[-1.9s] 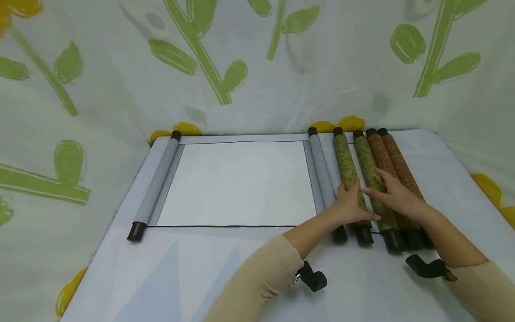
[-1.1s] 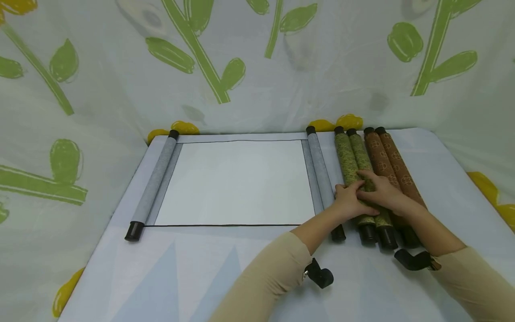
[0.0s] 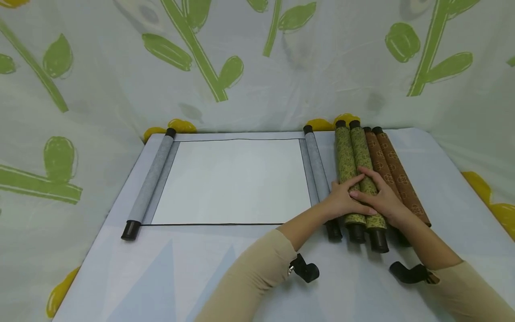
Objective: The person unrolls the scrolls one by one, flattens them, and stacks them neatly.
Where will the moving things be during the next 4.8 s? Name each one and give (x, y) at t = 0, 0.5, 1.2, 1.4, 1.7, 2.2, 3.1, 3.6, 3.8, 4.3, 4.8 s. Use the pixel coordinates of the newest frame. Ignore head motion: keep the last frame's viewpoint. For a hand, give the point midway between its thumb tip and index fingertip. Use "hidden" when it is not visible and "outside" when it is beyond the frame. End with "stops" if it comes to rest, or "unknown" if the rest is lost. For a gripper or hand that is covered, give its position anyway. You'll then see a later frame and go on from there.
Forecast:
green patterned scroll with black ends: (357, 180) (355, 175) (344, 175) (339, 175) (331, 173) (322, 172) (312, 174) (310, 172) (309, 172) (306, 174) (305, 174)
left hand: (371, 192) (367, 191) (357, 189) (353, 188) (343, 184) (330, 183) (311, 183) (314, 181) (312, 182) (302, 183) (304, 184)
right hand: (357, 179) (353, 176) (340, 176) (335, 176) (328, 172) (323, 170) (317, 170) (311, 170) (311, 171) (314, 171) (308, 173)

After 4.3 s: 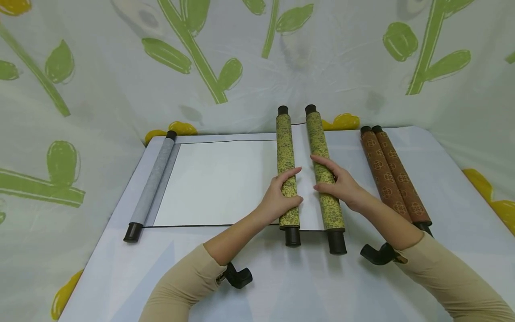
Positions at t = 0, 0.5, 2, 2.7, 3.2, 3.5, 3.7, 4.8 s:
left hand: (301, 183) (304, 183) (293, 187) (284, 185) (286, 184) (278, 184) stops

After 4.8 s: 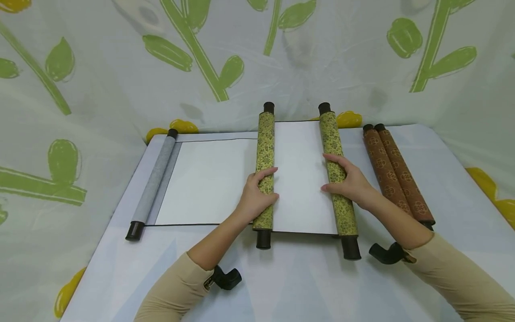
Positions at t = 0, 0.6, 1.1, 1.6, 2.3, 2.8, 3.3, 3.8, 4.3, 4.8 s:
green patterned scroll with black ends: (301, 174) (298, 177) (296, 178) (296, 179) (296, 178) (295, 178) (296, 179) (294, 179) stops
left hand: (276, 182) (266, 183) (267, 188) (261, 187) (262, 184) (255, 183) (257, 184) (257, 185) (249, 187) (249, 188)
right hand: (322, 170) (327, 169) (320, 172) (327, 170) (324, 171) (331, 168) (333, 167) (329, 169) (333, 168) (329, 171)

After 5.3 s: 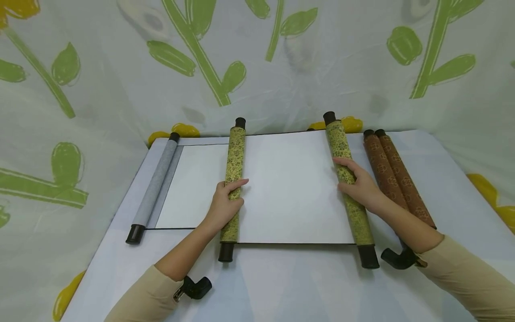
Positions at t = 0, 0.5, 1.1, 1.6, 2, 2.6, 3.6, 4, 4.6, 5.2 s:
left hand: (242, 190) (246, 190) (236, 187) (235, 187) (228, 187) (224, 186) (216, 187) (212, 187) (216, 188) (208, 186)

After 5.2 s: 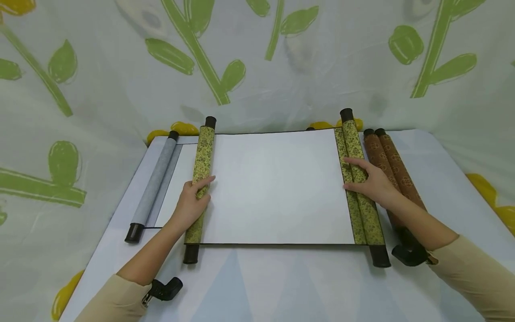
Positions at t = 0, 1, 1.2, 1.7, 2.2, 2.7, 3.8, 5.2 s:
green patterned scroll with black ends: (280, 184) (279, 184) (277, 185) (275, 184) (272, 182) (274, 182) (271, 180) (253, 177)
left hand: (207, 185) (201, 187) (197, 184) (198, 184) (190, 183) (193, 183) (183, 178) (167, 171)

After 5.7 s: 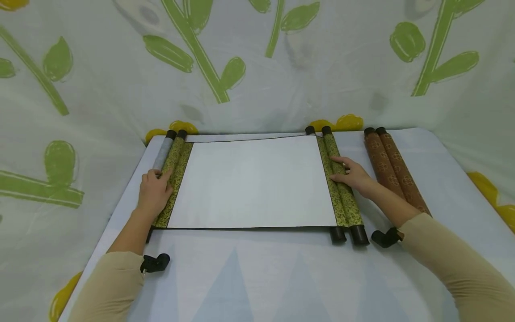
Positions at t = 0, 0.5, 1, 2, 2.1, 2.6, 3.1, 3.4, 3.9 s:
left hand: (167, 177) (170, 178) (177, 165) (240, 168) (249, 170) (276, 173) (289, 178) (301, 184) (314, 188)
right hand: (331, 166) (333, 167) (341, 159) (364, 156) (366, 157) (380, 163) (395, 176) (402, 187) (407, 192)

